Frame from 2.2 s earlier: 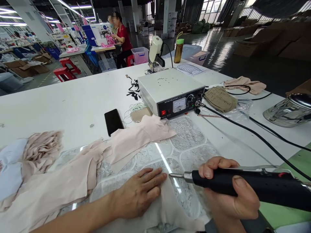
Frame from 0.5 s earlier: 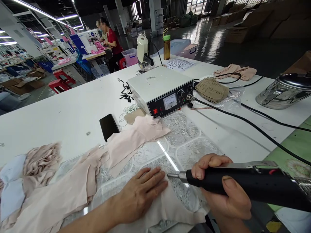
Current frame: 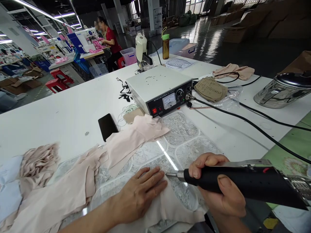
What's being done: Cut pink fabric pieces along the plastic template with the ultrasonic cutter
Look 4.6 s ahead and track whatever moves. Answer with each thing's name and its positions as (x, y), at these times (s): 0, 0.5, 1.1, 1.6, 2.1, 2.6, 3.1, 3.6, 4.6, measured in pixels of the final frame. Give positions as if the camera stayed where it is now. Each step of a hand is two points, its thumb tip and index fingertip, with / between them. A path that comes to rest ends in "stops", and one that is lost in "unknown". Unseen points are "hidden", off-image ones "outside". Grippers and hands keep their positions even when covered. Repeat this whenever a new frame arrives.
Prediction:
black handheld ultrasonic cutter: (237, 181) (237, 182) (243, 188) (242, 188) (260, 196) (265, 204) (256, 197) (272, 204) (277, 218)
pink fabric piece: (160, 207) (160, 208) (158, 210) (159, 211) (156, 211) (155, 212) (154, 210) (152, 210) (147, 207)
left hand: (154, 193)/(168, 182) (153, 192)/(168, 183) (153, 192)/(168, 184) (153, 193)/(168, 185) (153, 192)/(168, 185) (153, 193)/(170, 190) (152, 193)/(170, 190) (150, 189)/(168, 188) (163, 207)/(175, 201)
right hand: (220, 173)/(209, 166) (217, 174)/(209, 170) (228, 179)/(215, 174) (226, 180)/(214, 176) (245, 187)/(230, 180) (250, 196)/(232, 187) (239, 188)/(225, 181) (251, 191)/(235, 184) (257, 207)/(237, 196)

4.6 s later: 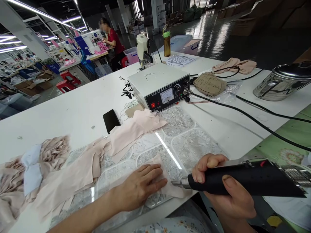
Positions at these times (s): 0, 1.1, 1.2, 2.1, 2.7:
black handheld ultrasonic cutter: (239, 180) (235, 179) (234, 178) (244, 169) (231, 162)
pink fabric piece: (143, 184) (142, 183) (143, 183) (139, 181) (140, 177)
left hand: (157, 185)/(168, 181) (155, 189)/(166, 183) (155, 189)/(167, 183) (158, 195)/(169, 184) (162, 194)/(170, 184)
right hand: (226, 174)/(212, 168) (221, 172)/(210, 165) (220, 171)/(209, 165) (232, 165)/(218, 157) (220, 159)/(208, 155)

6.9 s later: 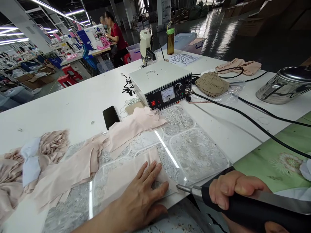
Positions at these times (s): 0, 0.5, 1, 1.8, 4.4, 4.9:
black handheld ultrasonic cutter: hidden (236, 203) (232, 202) (227, 194) hidden hidden
pink fabric piece: (135, 175) (135, 175) (134, 175) (134, 175) (109, 178) (109, 178)
pink fabric piece: hidden hidden hidden hidden (131, 129) (132, 163)
left hand: (161, 207)/(168, 186) (162, 210)/(169, 186) (161, 211)/(168, 186) (161, 212)/(169, 186) (135, 140)/(134, 134) (127, 175)/(127, 179)

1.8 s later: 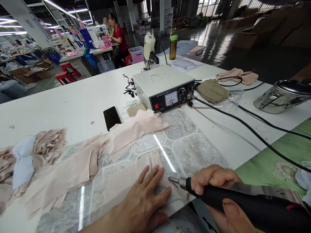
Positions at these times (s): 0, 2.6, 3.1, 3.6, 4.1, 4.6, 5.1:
black handheld ultrasonic cutter: (241, 203) hidden hidden hidden (257, 174) (240, 163) (238, 163)
pink fabric piece: (133, 178) (106, 181) stops
pink fabric piece: hidden (133, 131) (135, 166) (142, 179) (152, 183) (153, 181) (153, 181)
left hand: (163, 218)/(172, 192) (137, 142)/(136, 136) (129, 178)/(129, 183) (161, 207)/(170, 183) (165, 179)/(174, 167) (165, 178)/(171, 166) (165, 177)/(171, 165)

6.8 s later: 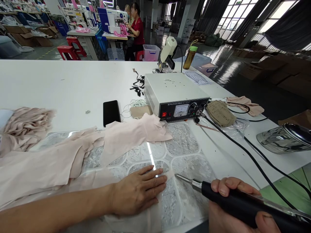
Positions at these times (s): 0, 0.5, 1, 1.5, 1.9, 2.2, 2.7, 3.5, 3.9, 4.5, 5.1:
black handheld ultrasonic cutter: (251, 210) (250, 206) (244, 199) (244, 206) (240, 208) (234, 205) (240, 213) (247, 209) (247, 209) (242, 213) (248, 213)
pink fabric piece: (144, 201) (144, 201) (144, 201) (143, 203) (142, 203) (142, 204) (142, 204) (142, 204) (142, 203) (142, 203) (140, 206)
left hand: (159, 201)/(168, 187) (159, 201)/(168, 187) (158, 202)/(168, 187) (157, 202)/(165, 188) (157, 203)/(164, 188) (157, 203)/(164, 188) (157, 203)/(165, 189) (157, 203)/(163, 191) (157, 203)/(164, 191) (156, 204)/(163, 192) (150, 207)/(160, 198)
right hand: (254, 209)/(244, 193) (250, 207)/(241, 191) (242, 200)/(233, 189) (244, 204)/(235, 191) (241, 204)/(230, 191) (232, 202)/(221, 188) (241, 210)/(225, 196) (247, 210)/(240, 196) (249, 210)/(239, 195) (240, 209)/(226, 199) (239, 208)/(230, 192)

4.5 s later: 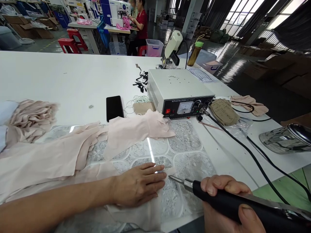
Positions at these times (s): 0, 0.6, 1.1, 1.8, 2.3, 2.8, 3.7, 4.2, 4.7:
black handheld ultrasonic cutter: (245, 207) (250, 207) (254, 212) (253, 213) (258, 215) outside outside outside (270, 228)
pink fabric piece: (145, 195) (143, 198) (140, 197) (140, 195) (136, 181) (139, 178) (139, 177) (139, 176) (138, 175)
left hand: (159, 196)/(166, 186) (154, 199)/(163, 191) (148, 210)/(153, 200) (147, 215)/(154, 204) (145, 205)/(155, 196) (157, 204)/(165, 196) (161, 207)/(167, 191) (160, 209)/(165, 192) (159, 209)/(165, 193)
right hand: (243, 203)/(229, 194) (242, 202)/(233, 187) (250, 210)/(245, 196) (253, 213)/(250, 196) (256, 211)/(249, 196) outside/(255, 216) outside/(248, 229) outside/(243, 227) (269, 223)/(246, 202)

